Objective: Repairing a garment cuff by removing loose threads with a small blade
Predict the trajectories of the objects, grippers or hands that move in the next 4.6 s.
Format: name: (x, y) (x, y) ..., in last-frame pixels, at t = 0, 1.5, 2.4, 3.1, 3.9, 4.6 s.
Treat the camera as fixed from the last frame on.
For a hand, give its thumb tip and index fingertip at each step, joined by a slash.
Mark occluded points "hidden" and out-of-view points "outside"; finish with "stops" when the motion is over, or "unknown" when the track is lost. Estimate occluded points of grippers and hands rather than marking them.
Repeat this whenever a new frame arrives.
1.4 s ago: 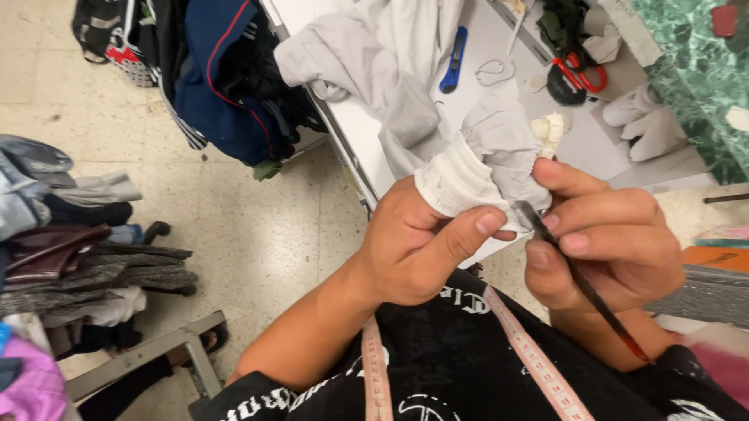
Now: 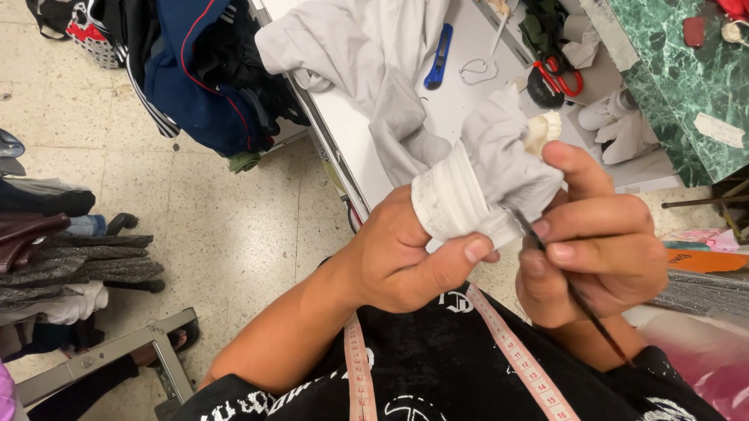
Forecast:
light grey garment with white cuff: (404, 108) (390, 104) (411, 103) (400, 76) (427, 56) (401, 50)
thin metal blade with red end: (569, 284) (522, 183) (504, 237) (518, 210) (507, 169) (464, 163)
left hand: (481, 246)/(493, 250) (435, 207)/(427, 208) (441, 212)/(441, 221) (450, 207)/(453, 191) (457, 198)/(452, 205) unknown
right hand: (545, 254)/(559, 253) (468, 164)/(494, 156) (465, 194)/(488, 195) (482, 183)/(493, 173) (464, 177)/(485, 165) (435, 177)/(445, 161)

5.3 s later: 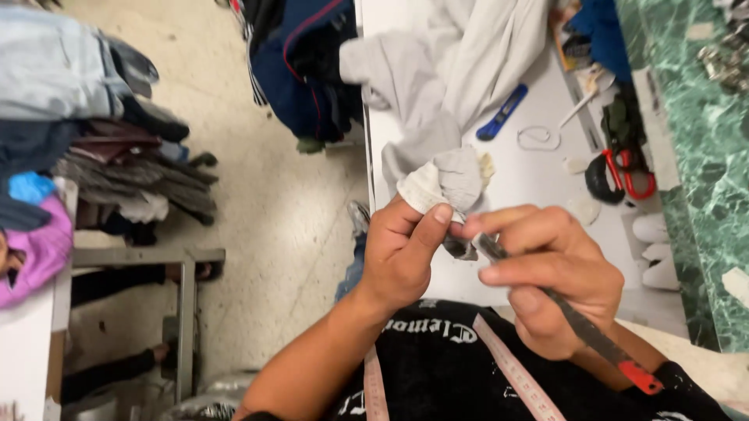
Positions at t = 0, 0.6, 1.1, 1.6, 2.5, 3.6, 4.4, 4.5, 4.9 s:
light grey garment with white cuff: (435, 111) (423, 142) (432, 131) (434, 128) (444, 127) (450, 112) (460, 88) (465, 88) (450, 115)
thin metal blade with red end: (570, 313) (546, 334) (539, 327) (533, 311) (547, 298) (557, 248) (521, 189) (533, 197) (567, 342)
left hand: (444, 210)/(460, 229) (454, 245)/(467, 264) (446, 255)/(458, 282) (461, 252)/(470, 275) (466, 263)/(477, 285) (461, 253)/(467, 269) (461, 231)/(466, 248) (468, 250)/(471, 257) (468, 248)/(478, 240)
right hand: (523, 288)/(488, 275) (503, 291)/(530, 281) (479, 283)/(509, 282) (490, 274)/(513, 278) (504, 267)/(529, 271) (483, 219)/(504, 206) (478, 196)/(504, 196) (492, 195)/(513, 197) (525, 323)/(494, 311)

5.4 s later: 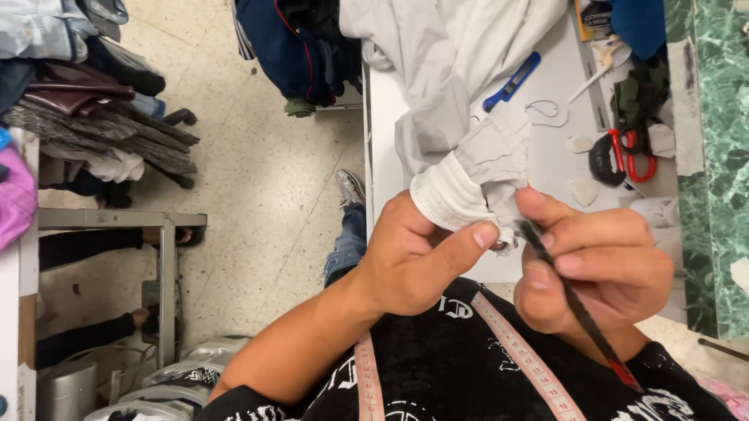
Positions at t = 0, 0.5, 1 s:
thin metal blade with red end: (578, 306) (561, 300) (605, 320)
left hand: (487, 232)/(505, 214) (491, 244)/(503, 238) (500, 236)/(491, 242)
right hand: (536, 267)/(575, 260) (519, 264)/(549, 264) (581, 300)/(616, 287)

